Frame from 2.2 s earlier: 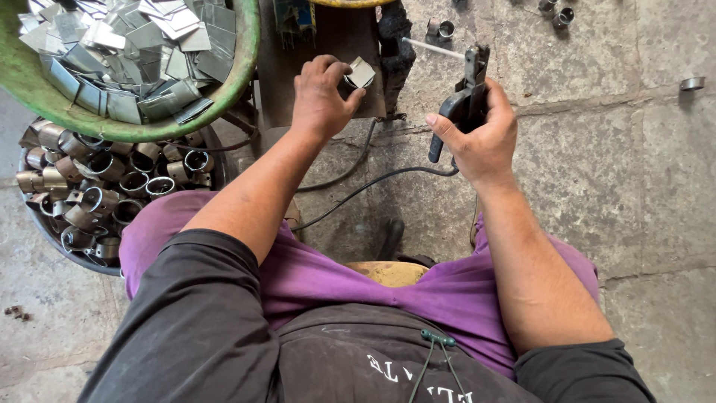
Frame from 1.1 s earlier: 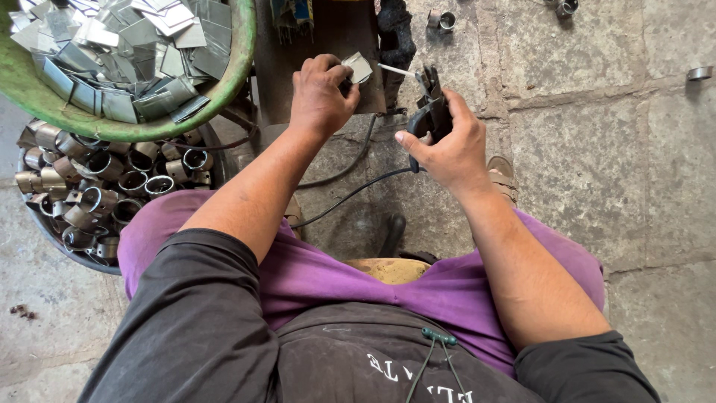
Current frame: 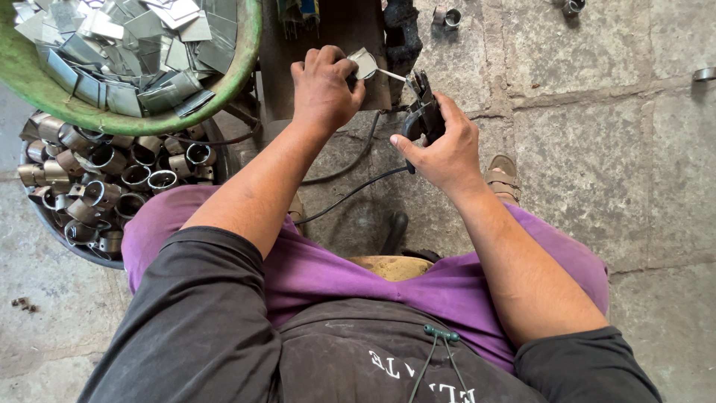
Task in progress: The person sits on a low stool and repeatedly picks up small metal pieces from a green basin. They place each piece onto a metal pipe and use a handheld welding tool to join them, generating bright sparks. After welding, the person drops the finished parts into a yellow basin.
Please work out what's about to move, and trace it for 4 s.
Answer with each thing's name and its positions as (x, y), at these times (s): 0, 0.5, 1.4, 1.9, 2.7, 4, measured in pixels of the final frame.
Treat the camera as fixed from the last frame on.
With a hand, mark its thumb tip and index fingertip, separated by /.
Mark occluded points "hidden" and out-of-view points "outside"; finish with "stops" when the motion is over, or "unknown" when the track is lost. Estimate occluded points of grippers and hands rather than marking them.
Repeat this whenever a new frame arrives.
black welding electrode holder: (423, 116) (422, 116) (427, 103) (405, 106) (408, 105) (616, 91)
blue-framed welding shield glass: (300, 13) (300, 13) (300, 13) (308, 7) hidden (342, 6)
left hand: (360, 84)/(353, 72) (358, 87)/(348, 76) (349, 77)/(350, 54) (311, 16)/outside (307, 12)/outside (369, 77)/(372, 21)
right hand: (394, 139)/(426, 94) (394, 139)/(422, 99) (394, 123)/(437, 81) (375, 131)/(412, 92) (375, 128)/(414, 94) (659, 68)/(633, 64)

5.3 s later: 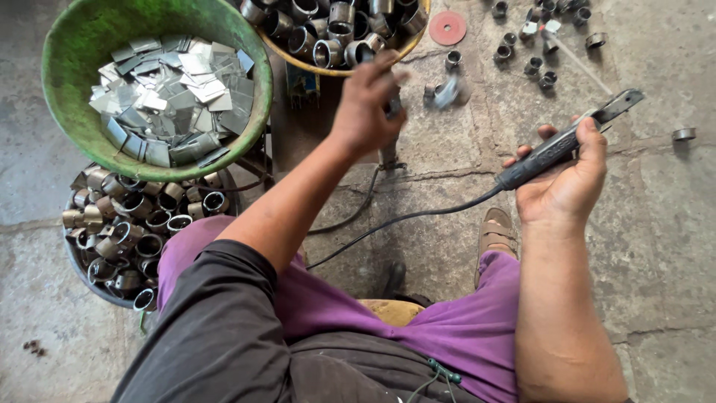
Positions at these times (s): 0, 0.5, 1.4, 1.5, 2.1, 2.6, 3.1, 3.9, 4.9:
black welding electrode holder: (565, 143) (559, 141) (547, 142) (541, 144) (532, 142) (517, 144) (519, 141) (508, 141) (489, 139)
short metal pipe with square plate on top: (447, 92) (514, 60) hidden hidden hidden hidden hidden hidden hidden
short metal pipe ring: hidden hidden (336, 24) (333, 24) (331, 55) (367, 125) (363, 130) stops
left hand: (403, 111)/(406, 76) (357, 31)/(349, 15) (338, 48)/(328, 26) (334, 44)/(327, 21) (335, 60)/(334, 40) (363, 119)/(358, 111) (258, 58)/(246, 45) (163, 80)/(144, 62) (207, 81)/(152, 66)
right hand: (592, 124)/(575, 122) (586, 122)/(573, 115) (564, 123)/(553, 124) (559, 123)/(549, 124) (545, 123)/(537, 124) (523, 127)/(521, 125) (524, 125)/(524, 125) (509, 124)/(511, 119) (486, 124)/(489, 122)

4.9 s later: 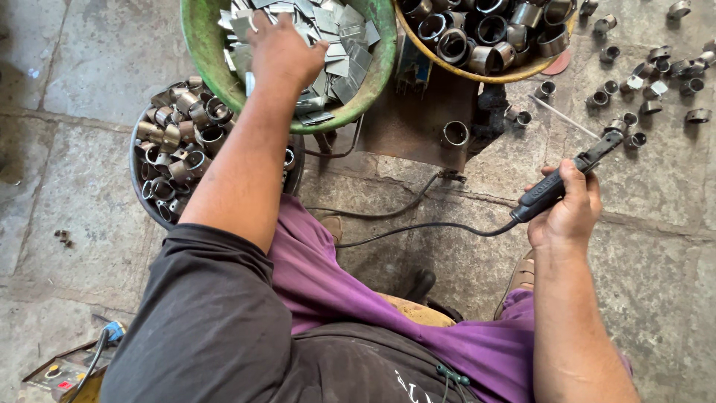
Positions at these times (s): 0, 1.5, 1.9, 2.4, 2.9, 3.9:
left hand: (325, 45)/(281, 17) (319, 62)/(316, 34) (347, 73)/(349, 56) (361, 91)/(363, 67) (371, 98)/(380, 81) (424, 158)/(436, 140)
right hand: (570, 164)/(571, 164) (564, 164)/(567, 163) (558, 165)/(561, 164) (555, 168)/(560, 167) (555, 168)/(558, 168) (565, 176)/(564, 177)

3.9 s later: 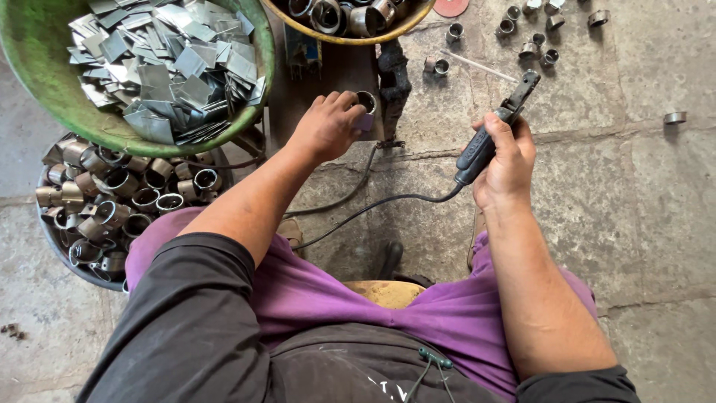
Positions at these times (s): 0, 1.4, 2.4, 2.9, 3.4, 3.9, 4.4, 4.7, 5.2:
black welding electrode holder: (493, 131) (482, 133) (477, 133) (478, 133) (474, 133) (474, 132) (474, 133) (476, 134) (456, 137)
small square metal plate: (362, 121) (359, 104) (362, 98) (357, 102) (355, 97) (358, 102) stops
left hand: (355, 134)/(361, 112) (354, 123)/(343, 88) (359, 120)/(352, 103) (355, 117)/(358, 92) (359, 115)/(353, 65) (358, 119)/(357, 63) (359, 121)/(354, 60) (359, 129)/(341, 93) (357, 125)/(347, 106)
right hand: (493, 118)/(494, 118) (478, 119)/(484, 113) (470, 122)/(479, 113) (473, 122)/(481, 114) (466, 124)/(476, 116) (466, 124)/(475, 115) (465, 124)/(476, 115) (468, 124)/(477, 116) (438, 135)/(454, 125)

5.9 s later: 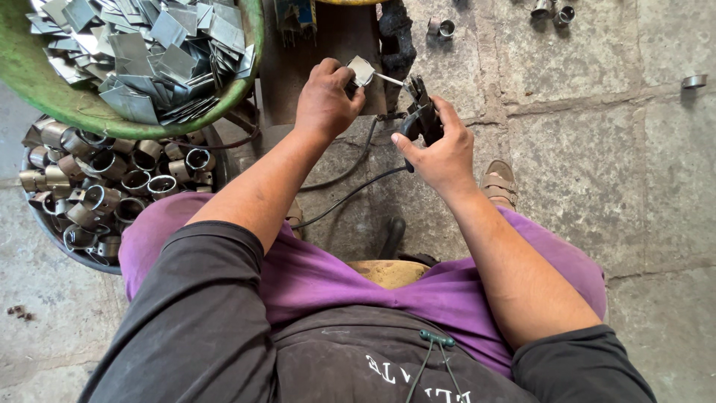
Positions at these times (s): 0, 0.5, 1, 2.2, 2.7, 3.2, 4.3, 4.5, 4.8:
black welding electrode holder: (420, 119) (420, 120) (420, 120) (401, 123) (395, 126) (446, 115) (645, 109) (649, 103) (638, 104)
short metal pipe ring: (359, 75) (362, 76) hidden (361, 76) hidden hidden (385, 89) (460, 45) outside
small square metal plate: (360, 71) (363, 71) hidden (360, 72) hidden hidden (393, 84) (462, 40) outside
right hand: (394, 138)/(430, 100) (395, 137)/(428, 104) (395, 137)/(426, 103) (372, 149)/(405, 103) (371, 150)/(397, 109) (446, 103)/(463, 85) (692, 93)/(656, 93) (699, 85)/(661, 85) (691, 86)/(655, 83)

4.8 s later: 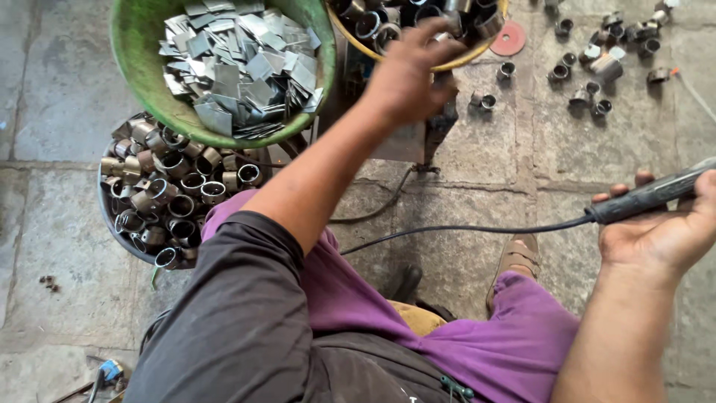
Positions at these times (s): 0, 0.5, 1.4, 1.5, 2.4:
black welding electrode holder: (662, 190) (632, 181) (603, 176) (597, 175) (577, 165)
short metal pipe ring: (388, 40) (400, 44) (417, 103) (418, 118) (413, 127)
left hand: (450, 88)/(455, 53) (417, 81)/(400, 50) (423, 123)/(431, 76) (423, 138)/(434, 102) (399, 141)/(405, 104)
right hand: (713, 180)/(680, 174) (664, 168)/(638, 169) (626, 163)/(603, 165) (617, 163)/(598, 164) (586, 153)/(580, 151)

